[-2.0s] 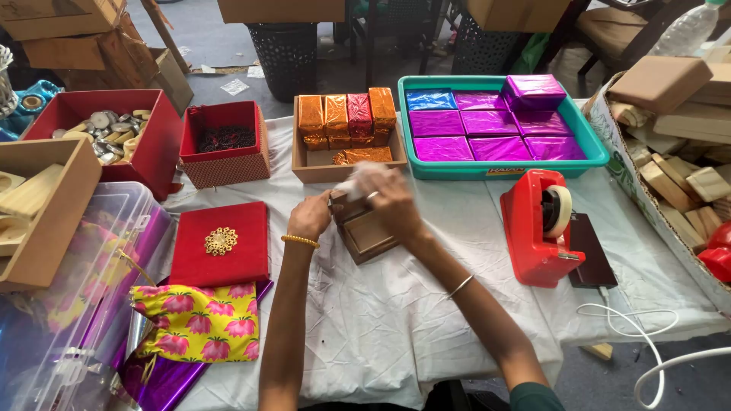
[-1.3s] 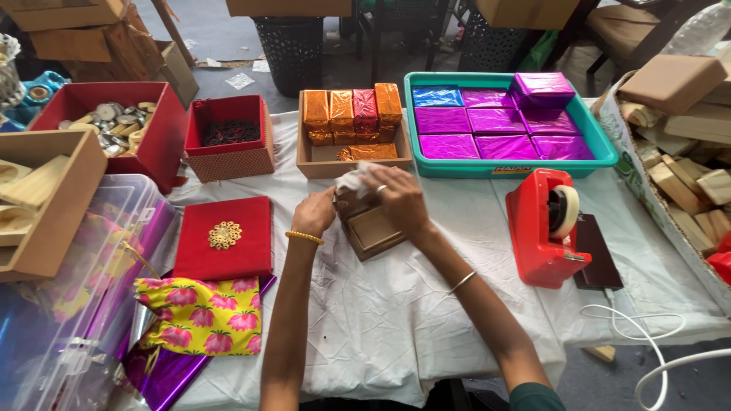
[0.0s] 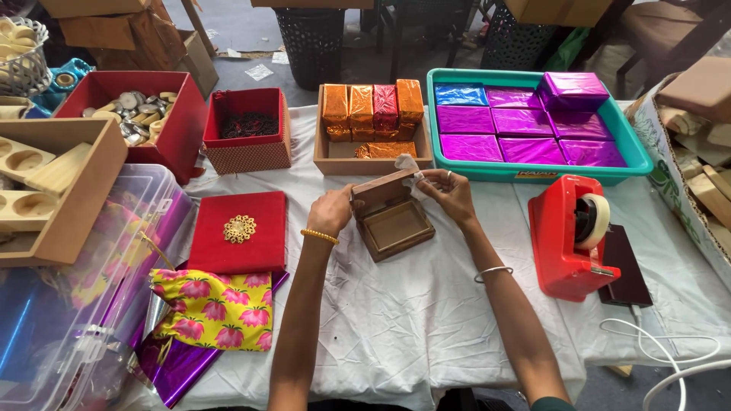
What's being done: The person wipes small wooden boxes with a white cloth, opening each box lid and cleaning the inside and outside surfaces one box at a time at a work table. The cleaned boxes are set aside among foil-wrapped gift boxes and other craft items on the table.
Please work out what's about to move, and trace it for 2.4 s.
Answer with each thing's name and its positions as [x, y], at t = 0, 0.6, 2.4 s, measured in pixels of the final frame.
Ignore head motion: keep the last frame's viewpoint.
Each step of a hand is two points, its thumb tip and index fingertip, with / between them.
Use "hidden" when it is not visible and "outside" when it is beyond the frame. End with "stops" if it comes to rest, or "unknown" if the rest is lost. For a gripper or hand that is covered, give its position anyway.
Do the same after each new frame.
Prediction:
left hand: [359, 201]/[353, 188] [383, 214]/[356, 143] outside
right hand: [420, 184]/[420, 173] [416, 188]/[414, 175] outside

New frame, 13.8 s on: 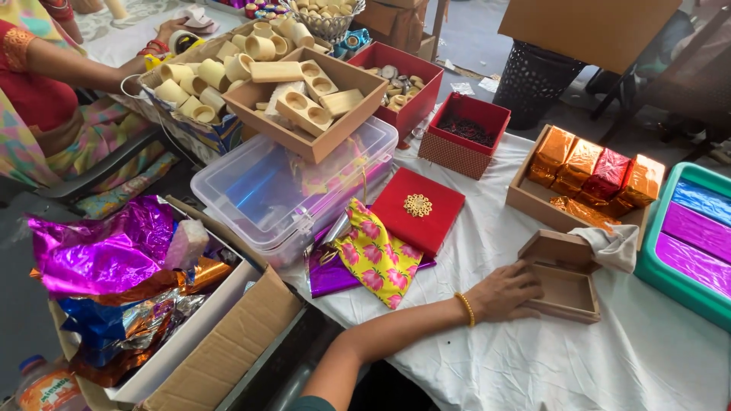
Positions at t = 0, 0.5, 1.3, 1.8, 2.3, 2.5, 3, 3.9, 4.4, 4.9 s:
small brown hinged wooden box: [560, 277] [561, 275] [565, 283] [591, 280] [549, 280] [546, 278] [546, 277] [556, 268] [563, 271] [551, 264]
white wiping cloth: [611, 244] [611, 244] [613, 249] [533, 229] [545, 229] [549, 227] [547, 226] [559, 223] [564, 227] [551, 216]
left hand: [538, 315]/[538, 294] [541, 316]/[541, 294] [541, 324]/[539, 288] [548, 316]/[547, 285] [543, 313]/[542, 280] [544, 312]/[543, 280] [544, 313]/[542, 280] [543, 309]/[542, 279] [544, 308]/[543, 280] [541, 295]/[546, 257]

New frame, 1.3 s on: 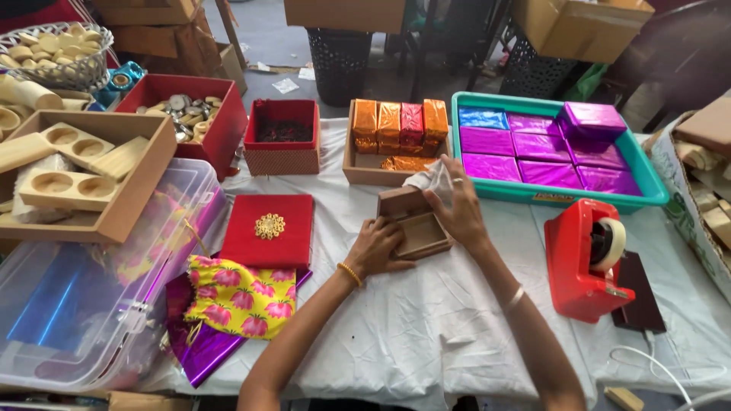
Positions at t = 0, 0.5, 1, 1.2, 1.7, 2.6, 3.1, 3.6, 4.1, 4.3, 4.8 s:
small brown hinged wooden box: [413, 224] [425, 213] [399, 229] [396, 229] [396, 228] [399, 216] [406, 216] [396, 215] [407, 206] stops
white wiping cloth: [429, 180] [371, 193] [380, 189] [382, 185] [381, 185] [388, 178] [394, 179] [381, 175] [411, 173] [421, 176] [420, 186]
left hand: [413, 267]/[399, 239] [413, 258]/[403, 233] [409, 257]/[397, 231] [409, 257]/[398, 230] [409, 257]/[396, 231] [407, 255]/[396, 230] [407, 254]/[397, 231] [402, 244]/[391, 211] [400, 242]/[389, 216] stops
right hand: [426, 190]/[442, 160] [376, 198]/[376, 175] [387, 195]/[387, 174] [386, 193]/[387, 173] [385, 194]/[387, 174] [394, 183]/[396, 168] [408, 181]/[403, 166] [397, 181]/[394, 162] [423, 175]/[426, 155] [427, 178]/[434, 167] [424, 189]/[435, 183]

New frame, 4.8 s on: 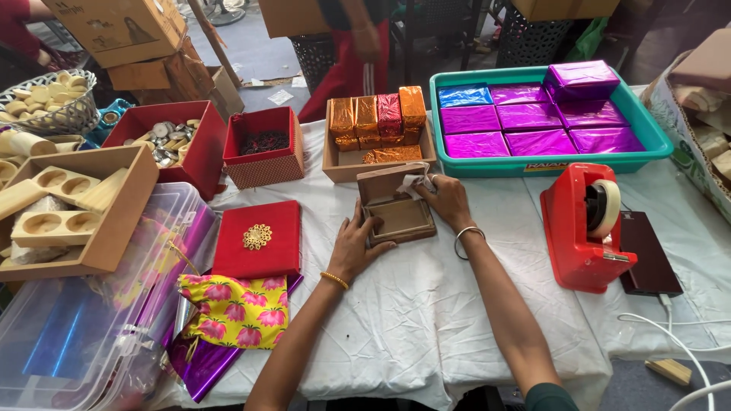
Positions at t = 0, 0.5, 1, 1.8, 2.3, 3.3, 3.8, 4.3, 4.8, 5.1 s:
small brown hinged wooden box: [395, 207] [395, 208] [397, 205] [402, 221] [396, 229] [404, 209] [406, 206] [411, 200] stops
white wiping cloth: [413, 184] [411, 184] [412, 188] [411, 235] [409, 235] [408, 233] [403, 198] [390, 222] [389, 228] [390, 231]
left hand: [394, 246]/[378, 222] [395, 246]/[378, 221] [399, 243]/[380, 220] [374, 292]/[366, 276] [369, 290]/[364, 279] [370, 291]/[366, 277] [402, 229]/[376, 190] [407, 220]/[378, 175] [381, 214]/[378, 175] [383, 210]/[378, 177]
right hand: [415, 186]/[426, 179] [415, 187]/[428, 181] [421, 190]/[431, 189] [429, 242]/[423, 223] [424, 238]/[418, 222] [423, 239]/[422, 224] [416, 208]/[418, 192] [400, 227]/[405, 222] [393, 236]/[388, 224] [389, 243]/[390, 226]

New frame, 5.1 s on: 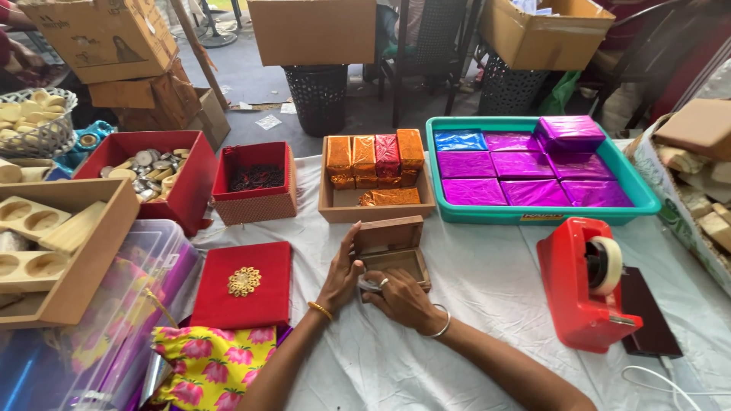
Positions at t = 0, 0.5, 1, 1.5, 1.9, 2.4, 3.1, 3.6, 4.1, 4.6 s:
small brown hinged wooden box: [392, 256] [391, 257] [394, 257] [395, 262] [392, 260] [373, 250] [382, 250] [378, 248] stops
white wiping cloth: [368, 283] [369, 286] [370, 285] [369, 285] [384, 286] [373, 259] [373, 259] [372, 268] [366, 264] hidden
left hand: [360, 263]/[357, 223] [366, 254]/[359, 223] [361, 253]/[357, 222] [361, 252]/[359, 244] [364, 253]/[359, 247] [348, 246]/[344, 241] [353, 250]/[352, 237] [349, 249]/[347, 238] stops
right hand: [366, 298]/[368, 278] [367, 297]/[369, 285] [366, 300]/[372, 282] [366, 304]/[374, 280] [380, 285]/[399, 281] [375, 260]/[383, 248] [369, 263]/[373, 256] [373, 269]/[369, 263] [362, 271]/[373, 272] [367, 268]/[389, 274]

